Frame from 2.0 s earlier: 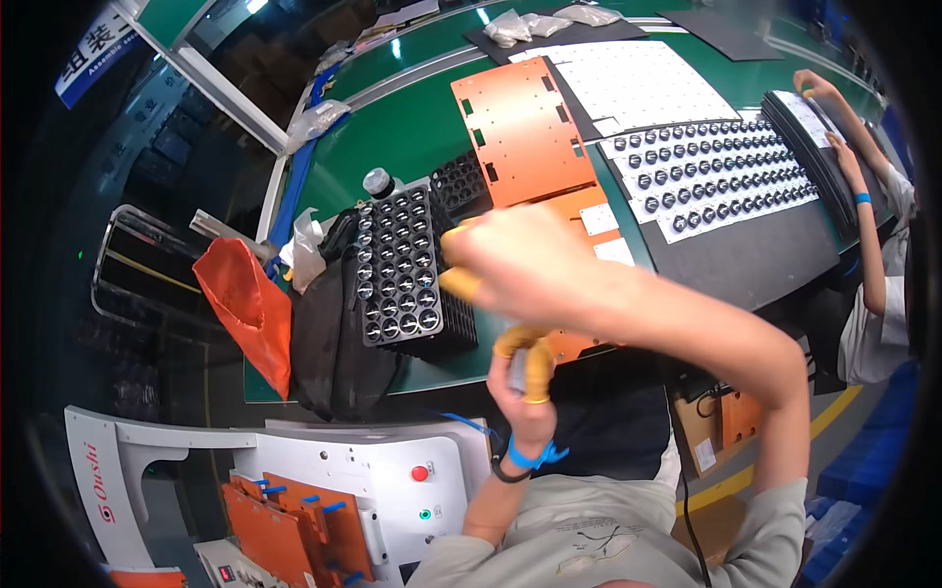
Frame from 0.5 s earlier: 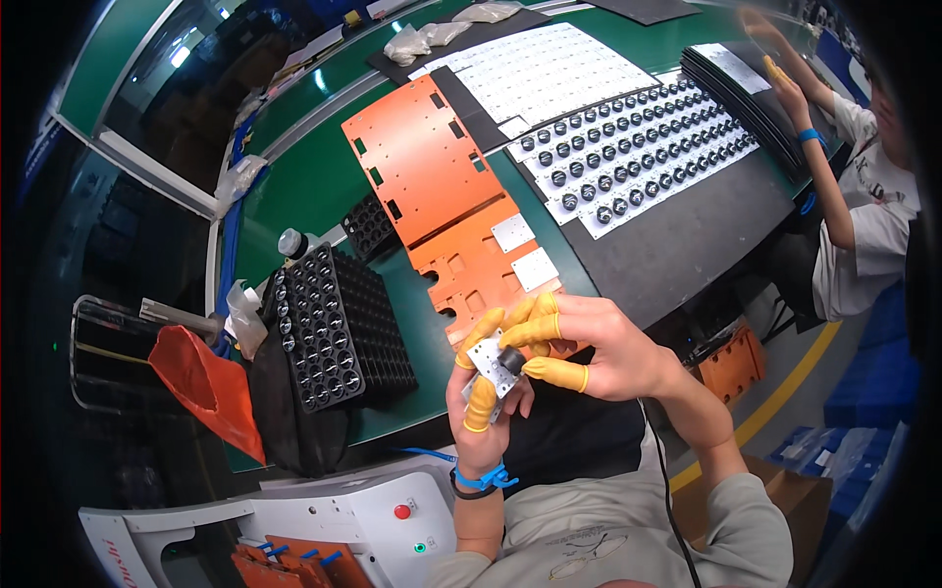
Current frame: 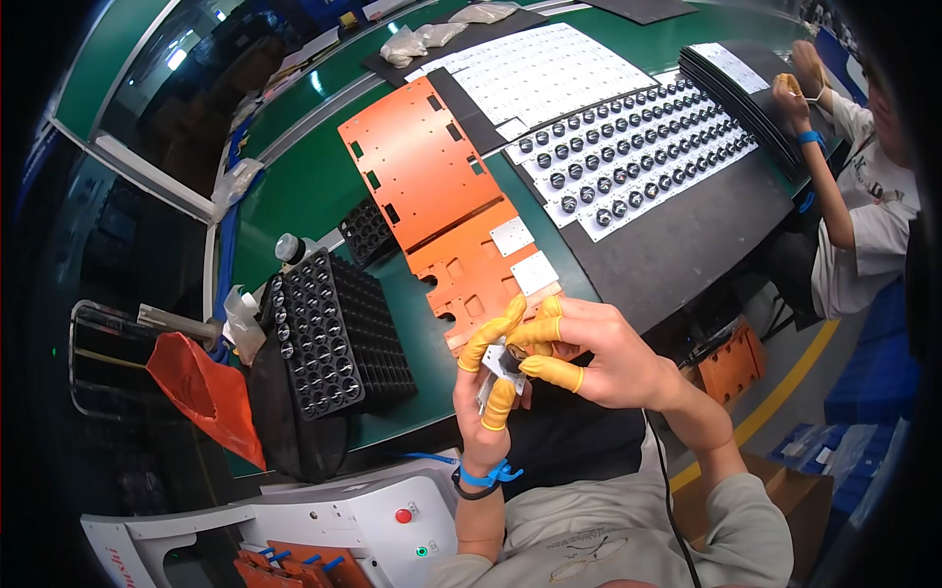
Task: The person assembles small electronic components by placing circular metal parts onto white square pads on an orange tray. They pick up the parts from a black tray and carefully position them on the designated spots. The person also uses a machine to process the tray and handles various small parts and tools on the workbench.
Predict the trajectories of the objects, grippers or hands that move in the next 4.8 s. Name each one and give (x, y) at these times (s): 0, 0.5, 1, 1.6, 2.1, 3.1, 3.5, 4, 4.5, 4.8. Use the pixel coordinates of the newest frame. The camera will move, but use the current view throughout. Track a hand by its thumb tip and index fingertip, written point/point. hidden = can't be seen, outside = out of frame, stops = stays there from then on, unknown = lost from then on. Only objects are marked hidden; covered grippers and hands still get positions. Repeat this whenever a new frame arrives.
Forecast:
white square plate 1: (502, 363) (496, 364) (510, 344) (571, 297) (560, 311) stops
round black lens 1: (511, 360) (504, 364) (520, 337) hidden hidden hidden hidden hidden hidden hidden
round black lens 2: hidden hidden hidden hidden hidden hidden hidden hidden (449, 311) (472, 330)
left hand: (502, 381)/(494, 326) (503, 381)/(486, 325) (527, 344)/(505, 308) (502, 345)/(488, 317) (501, 344)/(492, 321) (490, 342)/(491, 328) (464, 356)/(454, 325) (473, 359)/(458, 337) (428, 342)/(453, 310) (437, 349)/(471, 313)
right hand: (528, 371)/(519, 339) (522, 374)/(513, 343) (534, 354)/(538, 331) (574, 296)/(594, 302) (567, 309)/(600, 320) (571, 310)/(607, 303) (338, 379)/(331, 350) (294, 347)/(291, 336) (460, 332)/(451, 292) (488, 339)/(474, 311)

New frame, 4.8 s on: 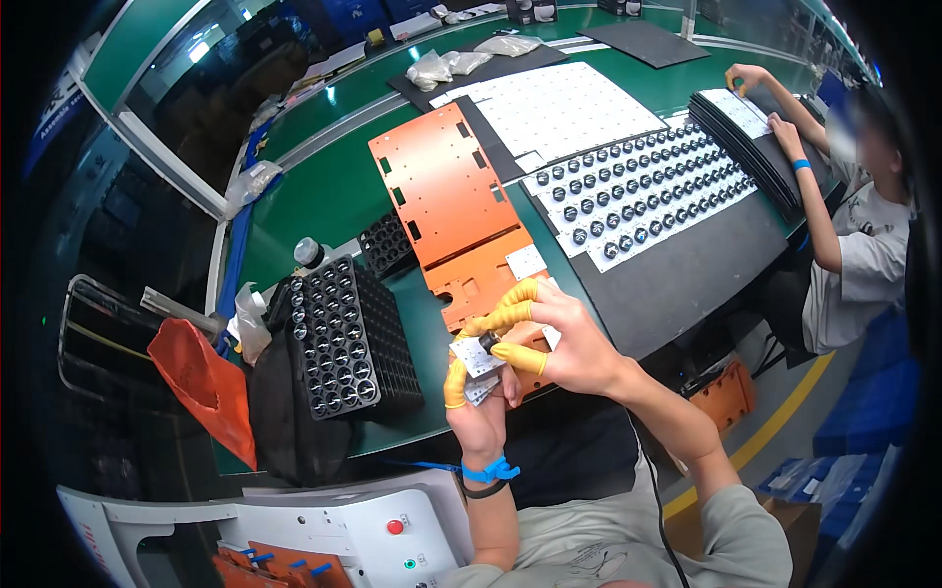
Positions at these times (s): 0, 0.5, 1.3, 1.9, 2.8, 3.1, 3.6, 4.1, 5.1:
white square plate 2: (477, 354) (501, 361) (522, 378) (503, 381) (480, 374) stops
white square plate 3: hidden hidden hidden hidden hidden hidden hidden (432, 419) (475, 419)
round black lens 2: (490, 343) (504, 357) (512, 376) hidden hidden hidden hidden hidden hidden
round black lens 3: hidden hidden hidden hidden hidden hidden hidden (439, 386) (496, 420)
left hand: (453, 360)/(487, 329) (499, 373)/(483, 328) (498, 402)/(492, 363) (496, 396)/(481, 387) (475, 383)/(465, 381) (472, 395)/(456, 384) (438, 428)/(449, 405) (425, 414)/(455, 380) (491, 440)/(497, 395)
right hand: (504, 353)/(493, 326) (521, 362)/(508, 340) (530, 386)/(524, 350) (524, 403)/(525, 373) (489, 412)/(483, 388) (366, 403)/(364, 387) (303, 334)/(307, 327) (456, 401)/(441, 370) (509, 435)/(520, 411)

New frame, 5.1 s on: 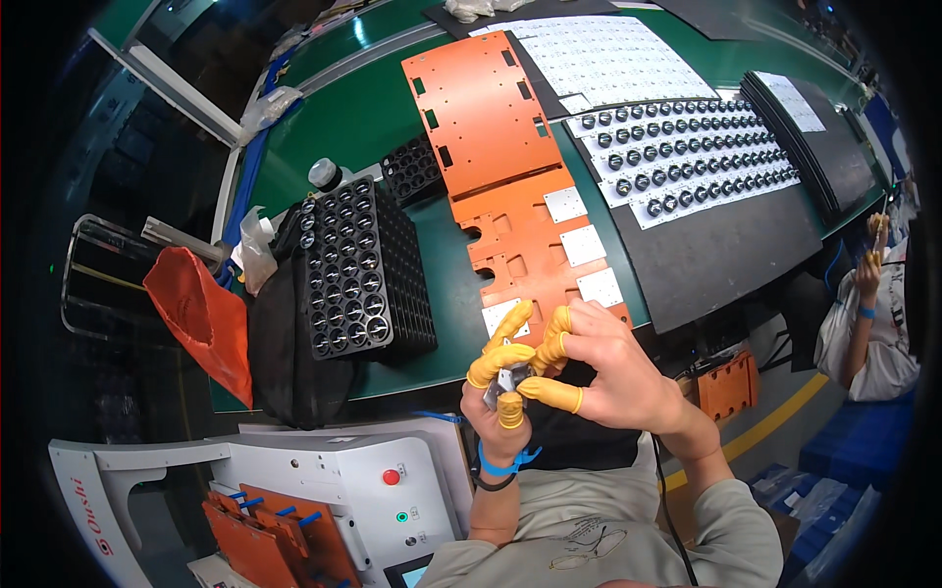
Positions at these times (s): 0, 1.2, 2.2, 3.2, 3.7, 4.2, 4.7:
white square plate 3: (509, 378) (568, 374) (491, 275) stops
white square plate 4: hidden (515, 370) hidden (469, 331) (462, 358) (454, 394) (487, 373)
round black lens 3: (520, 376) (562, 367) hidden hidden hidden hidden hidden
round black lens 4: hidden hidden hidden hidden hidden (347, 275) (503, 365)
left hand: (513, 399)/(522, 348) (537, 387)/(520, 314) (470, 277)/(459, 281) (483, 315)/(462, 310) (445, 399)/(473, 390) (430, 401)/(450, 346) (464, 391)/(480, 333)
right hand: (532, 394)/(547, 369) (563, 377)/(570, 339) (582, 324)/(580, 284) (510, 332)/(497, 300) (320, 236)/(330, 224) (352, 297)/(353, 260) (517, 376)/(502, 346)

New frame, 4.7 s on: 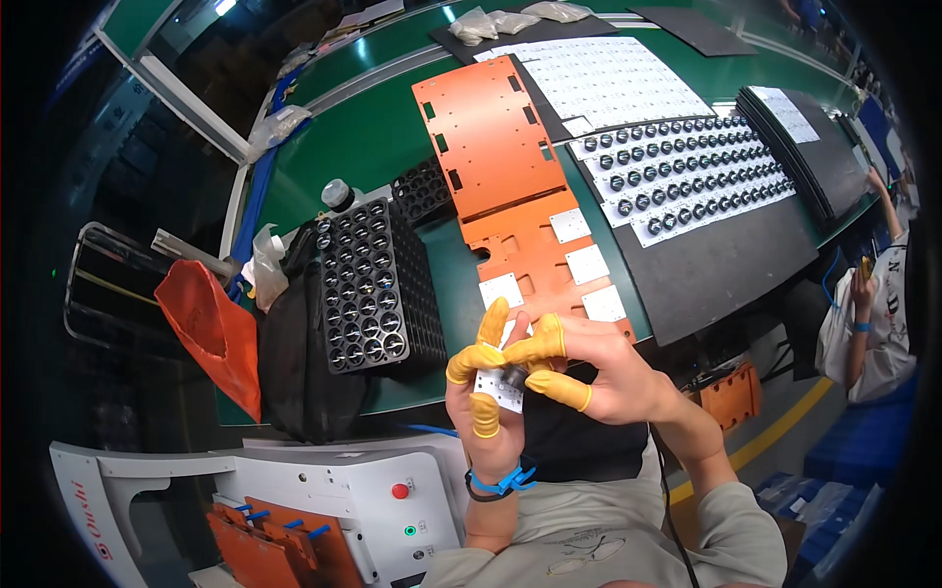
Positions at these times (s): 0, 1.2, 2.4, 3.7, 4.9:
orange hinged fixture tray: (514, 204) (514, 204) (514, 204) (516, 201) (535, 270)
white square plate 4: (500, 384) (530, 382) (496, 251) (490, 243) hidden
round black lens 4: (515, 376) (534, 377) hidden hidden hidden
left hand: (480, 401)/(493, 347) (494, 381)/(529, 340) (483, 249)/(468, 267) (479, 252)/(467, 257) (542, 361)/(493, 355)
right hand: (528, 387)/(515, 359) (549, 387)/(549, 362) (618, 326)/(620, 292) (522, 102)/(543, 97) (579, 257)/(566, 260)

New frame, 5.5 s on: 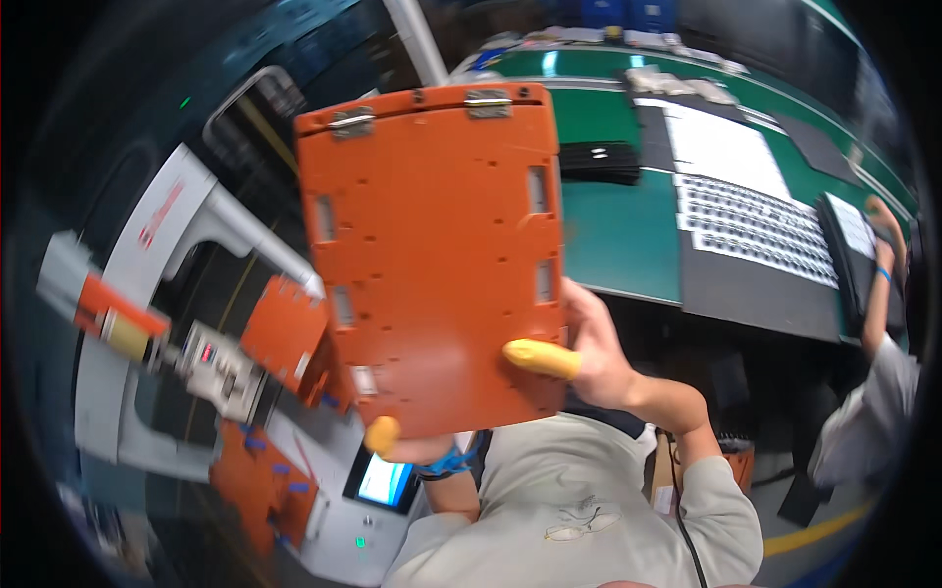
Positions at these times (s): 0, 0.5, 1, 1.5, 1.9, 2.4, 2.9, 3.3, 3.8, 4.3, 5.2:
orange hinged fixture tray: (434, 262) (239, 480) (229, 482) (233, 474) (231, 467) (235, 462) (235, 462) hidden hidden hidden hidden
orange hinged fixture tray with white label: (286, 332) (286, 332) (286, 332) (286, 332) (286, 332) (286, 332) (298, 321) (283, 325) (296, 301) (369, 307) (523, 316)
left hand: (364, 433)/(357, 366) (257, 567)/(239, 542) (223, 537)/(216, 521) (222, 527)/(223, 511) (241, 516)/(233, 510) (238, 513)/(234, 502) (373, 525)/(354, 545) (396, 430)/(364, 428) (430, 358)/(396, 346) (440, 342)/(406, 328) (467, 379)/(434, 343)
right hand: (513, 356)/(502, 280) (313, 492)/(289, 446) (448, 302)/(429, 280) (444, 313)/(426, 304) (440, 330)/(422, 332) (447, 334)/(432, 337) (345, 367)/(315, 348) (290, 381)/(281, 364) (293, 372)/(286, 352) (311, 384)/(297, 365) (760, 336)/(734, 286)

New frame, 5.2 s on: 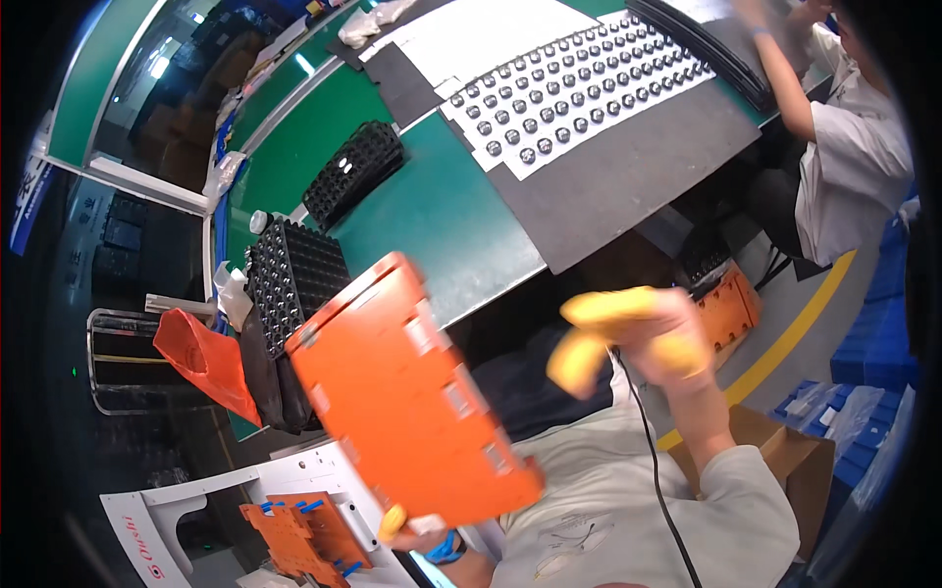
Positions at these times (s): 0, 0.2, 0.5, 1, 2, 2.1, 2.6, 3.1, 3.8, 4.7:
orange hinged fixture tray with white label: (409, 397) (461, 335) (440, 308) (456, 284) (430, 245) (425, 232) (425, 232) (425, 232) (425, 232) (406, 178)
left hand: (412, 499)/(362, 495) (413, 442)/(400, 400) (398, 385)/(407, 356) (417, 361)/(415, 329) (433, 345)/(392, 314) (438, 343)/(390, 320) (443, 331)/(413, 319) (451, 332)/(413, 318) (442, 328)/(407, 319) (436, 321)/(405, 323)
right hand: (684, 334)/(599, 264) (548, 370)/(514, 331) (597, 347)/(617, 286) (773, 283)/(774, 252) (486, 304)/(434, 275) (480, 303)/(434, 276) (479, 301)/(435, 267) (477, 302)/(434, 267) (466, 300)/(433, 267) (378, 97)/(394, 94)

